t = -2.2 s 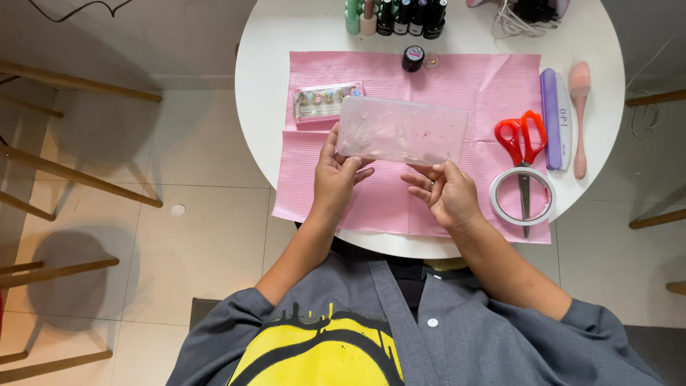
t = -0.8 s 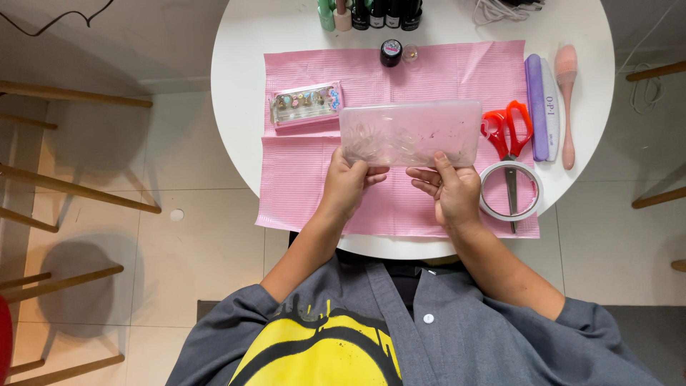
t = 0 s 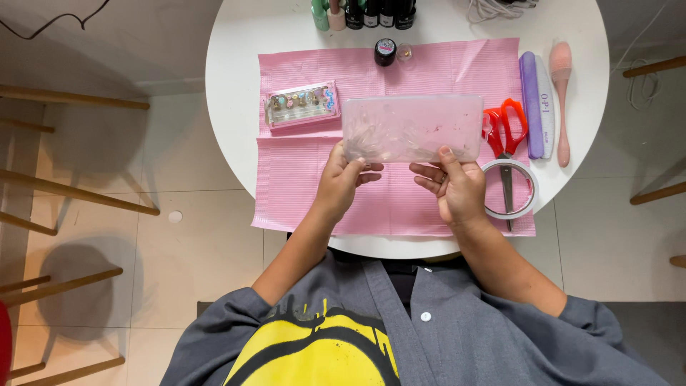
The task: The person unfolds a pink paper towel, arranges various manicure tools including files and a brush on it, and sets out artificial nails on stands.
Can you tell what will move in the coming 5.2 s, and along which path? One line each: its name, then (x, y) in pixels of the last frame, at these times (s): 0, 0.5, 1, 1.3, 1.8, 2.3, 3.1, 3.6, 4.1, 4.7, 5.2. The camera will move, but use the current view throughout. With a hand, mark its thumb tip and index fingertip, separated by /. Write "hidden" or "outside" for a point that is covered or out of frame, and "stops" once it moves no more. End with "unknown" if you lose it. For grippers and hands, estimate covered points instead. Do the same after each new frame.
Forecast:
clear hinged case of nail tips: (412, 130) (405, 143) (402, 143) (401, 143) (404, 141) (411, 144) (397, 143) (402, 131) (302, 61) (261, 50) (266, 57)
left hand: (360, 163)/(358, 138) (355, 187)/(347, 123) (351, 185)/(336, 126) (352, 182)/(337, 125) (358, 175)/(339, 121) (362, 174)/(349, 130) (321, 107)/(337, 128) (342, 146)/(341, 136) (237, 93)/(237, 83) (215, 81)/(211, 76) (224, 83)/(219, 80)
right hand: (444, 150)/(440, 152) (442, 160)/(439, 159) (461, 166)/(449, 160) (456, 170)/(449, 163) (452, 167)/(449, 159) (453, 166)/(454, 161) (447, 175)/(443, 156) (445, 174)/(457, 144) (365, 90)/(388, 49) (311, 73)/(317, 46) (316, 77)/(318, 56)

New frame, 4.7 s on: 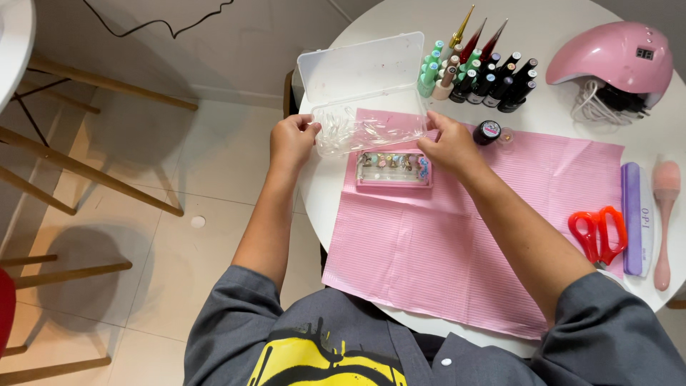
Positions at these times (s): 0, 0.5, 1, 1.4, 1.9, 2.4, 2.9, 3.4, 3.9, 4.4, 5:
small pink window box: (393, 169) (393, 169) (393, 169) (391, 173) (446, 225) (486, 246) (486, 246) (484, 246) (482, 245) (472, 234) (409, 203)
clear molded plastic tray: hidden hidden hidden hidden hidden hidden hidden hidden hidden (530, 244) (515, 237)
gold nail tip holder: hidden hidden hidden hidden hidden hidden hidden hidden hidden (537, 239) (551, 241)
left hand: (315, 127)/(310, 120) (322, 130)/(316, 124) (317, 125)/(310, 120) (364, 179)/(353, 180) (415, 238)/(405, 231) (465, 260)/(450, 246) (461, 258)/(447, 244) (454, 252)/(444, 240) (448, 250)/(436, 237) (439, 239)/(428, 230) (372, 217)/(366, 211)
right hand: (418, 141)/(428, 115) (420, 145)/(424, 124) (418, 145)/(423, 125) (417, 185)/(426, 169) (495, 235)/(494, 216) (539, 259)/(533, 248) (549, 261)/(561, 240) (547, 254)/(556, 250) (537, 260)/(538, 246) (549, 251)/(545, 245) (561, 251)/(555, 245)

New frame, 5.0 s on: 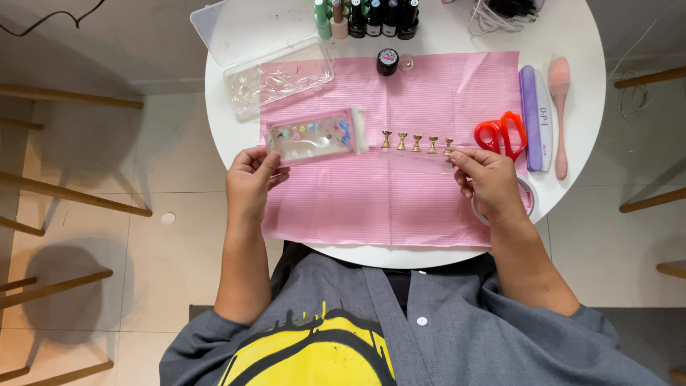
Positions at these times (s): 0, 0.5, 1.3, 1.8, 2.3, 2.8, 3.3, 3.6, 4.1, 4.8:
small pink window box: (312, 136) (332, 131) (321, 125) stops
clear molded plastic tray: (416, 150) (379, 194) (380, 199) (379, 203) (379, 203) (379, 203) (390, 206) (391, 207) (391, 207) (375, 205)
clear acrylic magnetic base strip: (415, 162) (381, 204) (380, 207) (380, 206) (392, 149) (387, 151) stops
gold nail tip holder: (449, 147) (406, 181) (408, 190) (407, 192) (407, 192) (407, 192) (404, 192) (405, 192) (405, 198) (365, 152)
gold nail tip holder: (433, 145) (392, 184) (393, 190) stops
gold nail tip holder: (417, 143) (378, 187) (380, 190) (378, 197) stops
gold nail tip holder: (402, 140) (364, 189) (366, 189) (364, 197) stops
gold nail tip holder: (387, 139) (350, 191) (351, 189) (350, 198) stops
left hand: (274, 154)/(271, 151) (299, 145)/(283, 134) (355, 215)/(356, 206) (351, 206)/(353, 201) (362, 155)/(370, 144) (362, 156)/(366, 146) (378, 210)/(381, 189) (378, 208)/(382, 189) (380, 210)/(386, 186) (358, 162)/(357, 149)
right hand: (454, 153)/(452, 150) (414, 187)/(412, 188) (409, 211)/(407, 204) (409, 203)/(405, 201) (414, 157)/(414, 145) (408, 158)/(409, 148) (405, 200)/(406, 189) (404, 200)/(406, 185) (405, 205)/(406, 196) (368, 157)/(365, 141)

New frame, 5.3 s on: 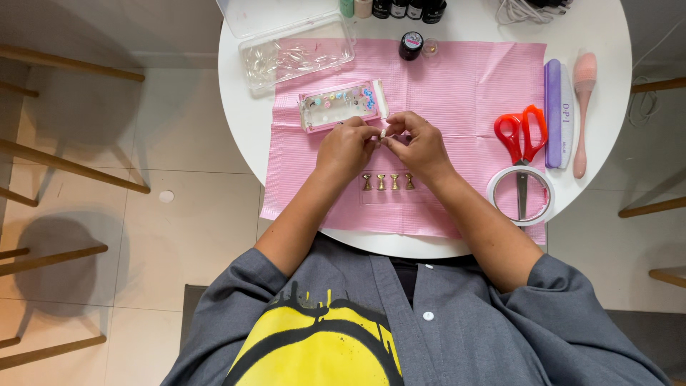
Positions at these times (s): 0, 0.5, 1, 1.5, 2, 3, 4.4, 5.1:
gold nail tip holder: (409, 181) (408, 181) (412, 187) (406, 136) (396, 138) stops
gold nail tip holder: (396, 181) (396, 181) (396, 181) (396, 181) (396, 181) (396, 181) (412, 138) (408, 139)
left hand: (372, 143)/(379, 135) (373, 148)/(373, 126) (385, 200)/(382, 171) (378, 155)/(379, 140) (379, 146)/(380, 137) (379, 147)/(381, 135) (379, 151)/(376, 134) (379, 144)/(379, 134)
right hand: (382, 141)/(385, 125) (408, 190)/(408, 174) (413, 196)/(416, 187) (403, 143)/(406, 129) (395, 142)/(398, 122) (409, 165)/(408, 156) (415, 144)/(416, 123) (408, 146)/(409, 138)

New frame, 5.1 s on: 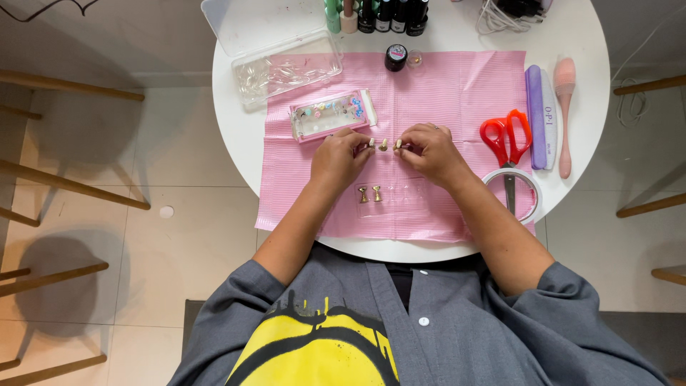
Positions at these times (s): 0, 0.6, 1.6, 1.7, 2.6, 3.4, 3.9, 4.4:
clear molded plastic tray: (390, 199) (390, 199) (392, 202) (393, 202) (393, 202) (369, 207) (372, 208) (395, 200)
gold nail tip holder: (377, 193) (377, 193) (407, 168) (430, 143) (413, 147) stops
gold nail tip holder: (362, 194) (362, 194) (362, 194) (362, 194) (362, 194) (362, 194) (365, 204) (443, 142)
left hand: (370, 153)/(369, 143) (364, 166)/(362, 155) (362, 212)/(367, 181) (367, 208)/(366, 173) (369, 153)/(370, 145) (355, 214)/(354, 182) (356, 215)/(355, 187) (359, 187)/(358, 168)
right hand: (398, 153)/(398, 146) (379, 201)/(380, 184) (404, 170)/(407, 163) (427, 149)/(445, 119) (415, 153)/(414, 128) (365, 204)/(364, 189) (365, 212)/(371, 202) (434, 149)/(459, 108)

